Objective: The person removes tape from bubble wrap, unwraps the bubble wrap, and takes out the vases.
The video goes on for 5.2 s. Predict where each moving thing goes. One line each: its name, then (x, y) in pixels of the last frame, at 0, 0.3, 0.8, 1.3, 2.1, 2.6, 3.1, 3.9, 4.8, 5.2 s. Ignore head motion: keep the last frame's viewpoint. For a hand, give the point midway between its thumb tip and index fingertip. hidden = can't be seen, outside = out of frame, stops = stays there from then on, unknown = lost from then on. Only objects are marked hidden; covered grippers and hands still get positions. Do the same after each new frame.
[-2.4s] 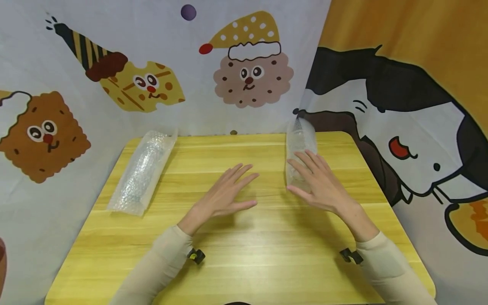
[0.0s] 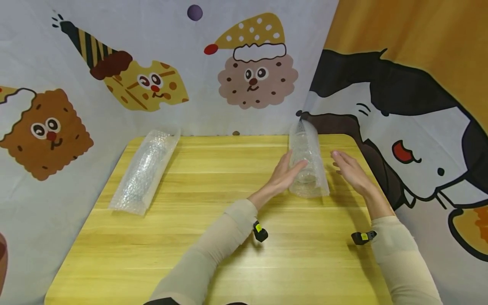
clear bubble wrap sheet: (307, 160) (307, 160) (308, 160) (308, 159) (302, 163) (294, 170) (280, 179) (259, 189) (245, 197) (245, 199)
clear glass vase: (305, 163) (305, 163) (306, 162) (306, 162) (300, 165) (292, 172) (279, 180) (258, 190) (244, 199) (243, 200)
left hand: (299, 153) (299, 154) (299, 156) (298, 156) (293, 162) (285, 168) (270, 178) (246, 188) (229, 202) (229, 201)
right hand: (336, 152) (331, 153) (323, 155) (321, 154) (315, 162) (308, 169) (293, 178) (270, 188) (255, 197) (255, 198)

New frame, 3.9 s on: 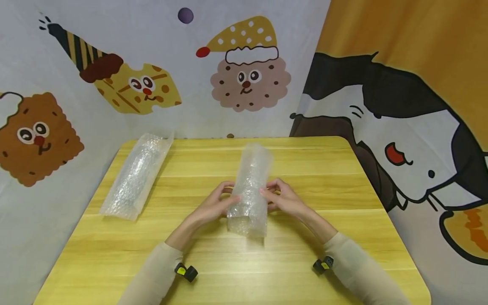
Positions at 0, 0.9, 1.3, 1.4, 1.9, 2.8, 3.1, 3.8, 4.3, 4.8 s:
clear bubble wrap sheet: (251, 192) (236, 202) (235, 202) (234, 203) (231, 202) (222, 200) (223, 201) (227, 201) stops
clear glass vase: (250, 193) (236, 202) (235, 203) (234, 203) (230, 203) (221, 201) (222, 202) (226, 202) stops
left hand: (239, 191) (222, 206) (222, 205) (222, 205) (215, 202) (211, 199) (215, 200) (221, 201) (225, 202) (225, 201)
right hand: (264, 191) (249, 201) (249, 201) (248, 201) (242, 200) (235, 201) (238, 205) (249, 186) (244, 186) (242, 191)

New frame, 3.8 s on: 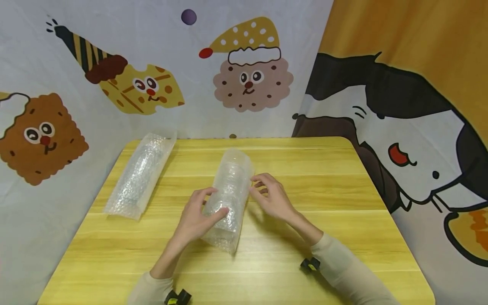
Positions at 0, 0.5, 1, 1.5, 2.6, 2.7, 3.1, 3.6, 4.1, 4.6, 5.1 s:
right hand: (251, 186) (246, 186) (244, 191) (243, 199) stops

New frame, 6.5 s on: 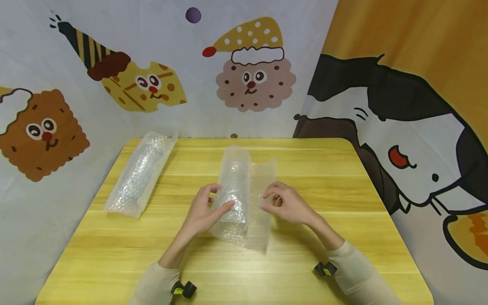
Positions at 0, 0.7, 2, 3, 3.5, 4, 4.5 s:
clear bubble wrap sheet: (243, 200) (255, 198) (279, 197) stops
clear glass vase: (234, 195) (242, 192) (264, 192) (262, 193) stops
left hand: (228, 195) (239, 192) (259, 196) (253, 197) (260, 189) (277, 196) (269, 197)
right hand: (264, 204) (281, 202) (304, 193) (291, 206) stops

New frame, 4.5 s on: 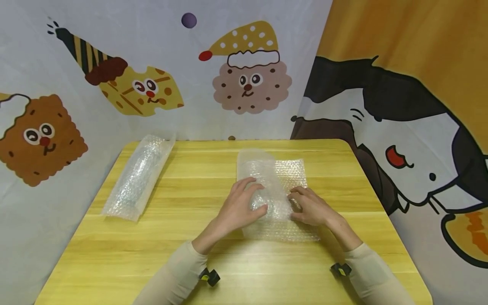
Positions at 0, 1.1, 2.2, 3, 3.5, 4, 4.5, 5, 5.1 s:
clear bubble wrap sheet: (274, 198) (268, 198) (266, 198) (266, 198) (265, 198) (263, 198) (261, 198) stops
clear glass vase: (257, 194) (244, 194) (239, 193) (239, 193) (236, 193) (232, 194) (228, 193) (224, 193) (222, 193)
left hand: (266, 199) (236, 200) (242, 193) (244, 197) (239, 197) (231, 196) (222, 196) (211, 195) (209, 195)

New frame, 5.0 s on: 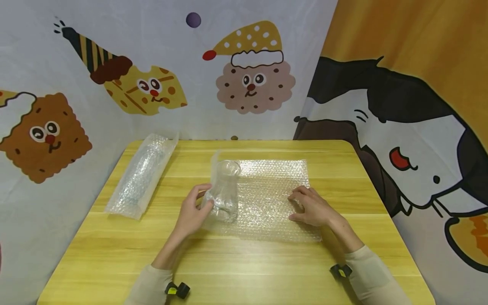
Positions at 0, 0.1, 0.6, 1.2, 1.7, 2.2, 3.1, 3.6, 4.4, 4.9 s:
clear bubble wrap sheet: (261, 198) (260, 198) (257, 198) (255, 199) (251, 198) stops
left hand: (214, 194) (211, 195) (205, 195) (198, 196) (184, 200) (181, 209) (195, 203) (197, 206) stops

